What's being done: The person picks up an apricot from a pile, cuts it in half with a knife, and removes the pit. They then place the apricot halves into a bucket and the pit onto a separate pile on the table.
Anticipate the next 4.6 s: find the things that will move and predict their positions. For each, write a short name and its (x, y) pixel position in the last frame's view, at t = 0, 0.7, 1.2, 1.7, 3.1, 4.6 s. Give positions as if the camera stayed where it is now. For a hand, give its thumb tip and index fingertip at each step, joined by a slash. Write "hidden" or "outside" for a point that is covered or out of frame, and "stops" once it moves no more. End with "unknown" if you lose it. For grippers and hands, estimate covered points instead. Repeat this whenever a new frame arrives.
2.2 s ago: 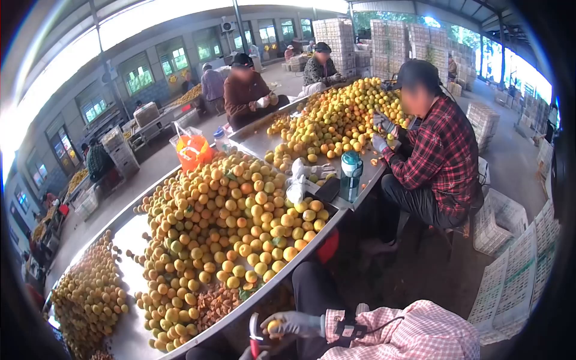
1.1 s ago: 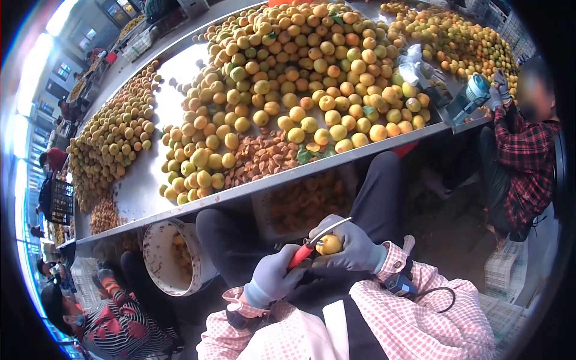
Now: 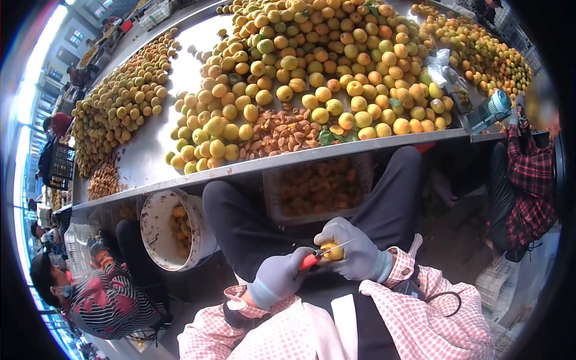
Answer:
red-handled curved knife: (317, 255) (326, 243) (321, 224) (316, 239) (312, 230) (291, 229)
yellow-orange apricot: (332, 251) (340, 242) (336, 228) (363, 215) (341, 208) (343, 195)
left hand: (308, 267)/(311, 252) (327, 253)/(322, 231) (329, 246)/(327, 231) (325, 248)/(322, 227) (320, 239)/(318, 234) (302, 238)/(300, 233)
right hand: (321, 261)/(320, 239) (329, 255)/(328, 230) (330, 240)/(324, 216) (367, 226)/(354, 194) (337, 221)/(336, 186) (357, 189)/(339, 195)

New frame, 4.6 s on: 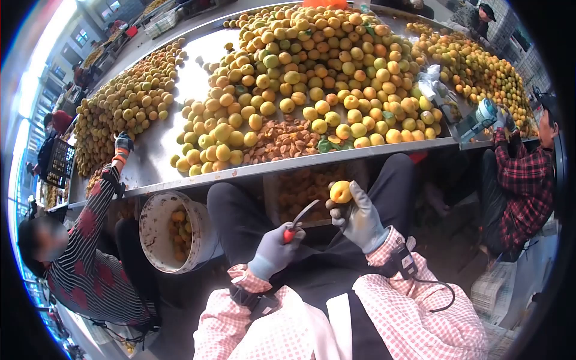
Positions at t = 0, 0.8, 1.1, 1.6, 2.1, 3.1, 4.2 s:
red-handled curved knife: (292, 227) (324, 221) (312, 206) (288, 186) (287, 195) (271, 196) (270, 211)
yellow-orange apricot: (341, 192) (332, 222) (333, 215) (306, 205) (343, 215) (324, 244) (326, 243)
left hand: (303, 236)/(301, 231) (339, 233)/(335, 195) (340, 215)/(340, 191) (295, 184)/(321, 182) (309, 196)/(314, 185) (285, 196)/(306, 185) (282, 204)/(307, 196)
right hand: (354, 186)/(337, 192) (317, 224)/(321, 208) (345, 203)/(334, 199) (338, 182)/(330, 190) (344, 206)/(335, 203) (316, 255)/(311, 242) (316, 254)/(313, 236)

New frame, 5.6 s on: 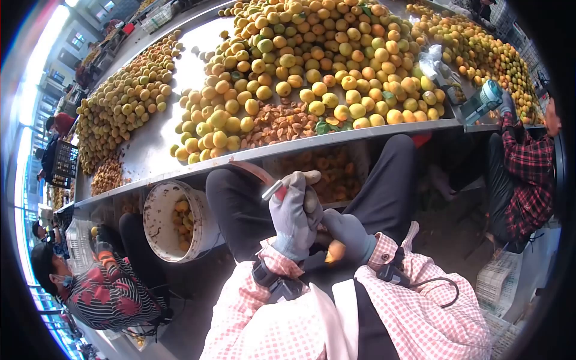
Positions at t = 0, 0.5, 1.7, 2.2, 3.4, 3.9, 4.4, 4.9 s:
red-handled curved knife: (274, 188) (253, 184) (261, 184) (278, 182) (310, 191) (315, 203) (314, 211) (311, 214)
yellow-orange apricot: (335, 251) (314, 241) (316, 159) hidden hidden hidden hidden hidden
yellow apricot: (349, 83) (349, 83) (349, 83) (348, 80) (349, 195) (336, 204) (337, 208) (328, 216)
left hand: (296, 176)/(315, 178) (269, 174)/(290, 170) (273, 179)/(287, 182) (291, 179)/(300, 185) (320, 203)/(320, 197) (322, 223)/(316, 206) (318, 225)/(314, 208) (315, 219)/(311, 203)
right hand: (313, 238)/(314, 222) (319, 241)/(300, 233) (301, 121)/(289, 130) (347, 83)/(350, 72) (334, 210)/(337, 185) (319, 217)/(322, 199) (322, 228)/(324, 203) (310, 223)/(321, 200)

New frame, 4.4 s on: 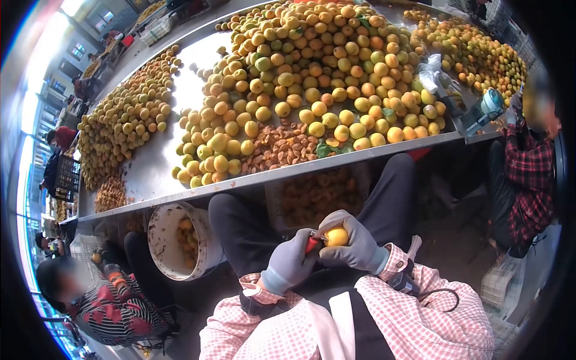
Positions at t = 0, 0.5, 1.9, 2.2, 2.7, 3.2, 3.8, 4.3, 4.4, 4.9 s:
red-handled curved knife: (315, 238) (312, 239) (316, 232) (317, 223) (294, 221) (316, 250) (313, 252) (311, 251) (312, 249) (317, 238)
yellow apricot: (337, 237) (328, 245) (329, 238) (334, 227) (354, 216) (354, 234) (347, 240) (344, 240) (343, 239) (339, 230)
left hand: (319, 251)/(315, 235) (316, 244)/(313, 229) (316, 253)/(312, 238) (324, 245)/(318, 229) (304, 235)/(296, 222) (321, 259)/(319, 238) (318, 258)/(315, 241) (314, 257)/(312, 241) (314, 255)/(312, 238) (317, 244)/(312, 234)
right hand: (323, 258)/(324, 232) (311, 253)/(321, 231) (322, 241)/(322, 228) (324, 241)/(324, 215) (347, 229)/(345, 204) (349, 250)/(348, 218) (346, 257)/(341, 226) (343, 255)/(339, 226) (342, 251)/(339, 224) (332, 239)/(333, 210)

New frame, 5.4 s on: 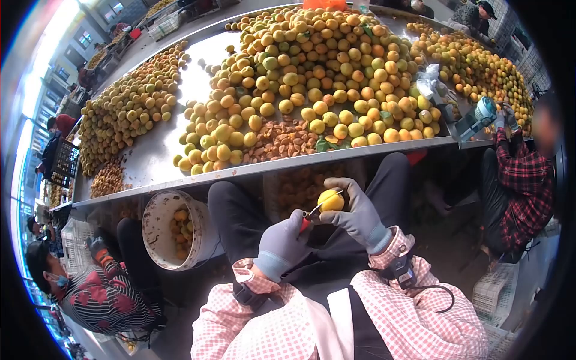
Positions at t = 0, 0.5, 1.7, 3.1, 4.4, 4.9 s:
red-handled curved knife: (308, 217) (310, 215) (307, 213) (321, 230) (292, 184) (307, 195)
yellow apricot: (330, 202) (328, 201) (320, 201) (324, 237) (306, 203) (327, 225)
left hand: (312, 229)/(304, 222) (309, 227)/(302, 217) (303, 223)/(297, 214) (335, 246)/(332, 207) (296, 187)/(316, 185) (314, 198)/(311, 183)
right hand: (326, 213)/(328, 186) (331, 204)/(326, 186) (334, 197)/(318, 191) (325, 213)/(316, 216) (328, 188)/(324, 185) (324, 215)/(319, 211)

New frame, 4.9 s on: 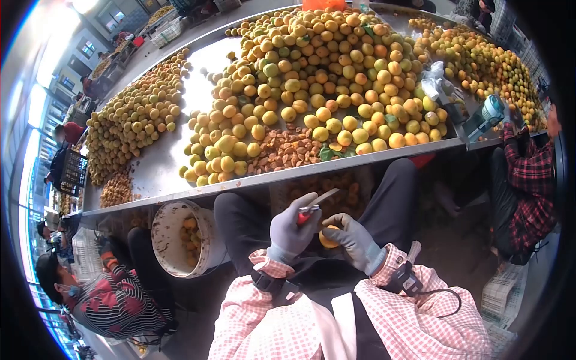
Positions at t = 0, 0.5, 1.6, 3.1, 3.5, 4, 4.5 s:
red-handled curved knife: (309, 209) (283, 209) (273, 214) (276, 222) (277, 217) (283, 236) (287, 220)
yellow apricot: (329, 237) (326, 260) (327, 248) (324, 250) (327, 253) (326, 255) (319, 258)
left hand: (316, 212)/(312, 196) (303, 214)/(312, 203) (296, 207)/(304, 197) (296, 213)/(305, 208) (295, 210)/(305, 204) (309, 223)/(315, 219) (305, 209)/(308, 208)
right hand: (327, 227)/(323, 223) (314, 253)/(307, 247) (315, 256)/(316, 244) (314, 256)/(318, 238) (315, 265)/(316, 245) (313, 267)/(316, 246) (314, 266)/(304, 251)

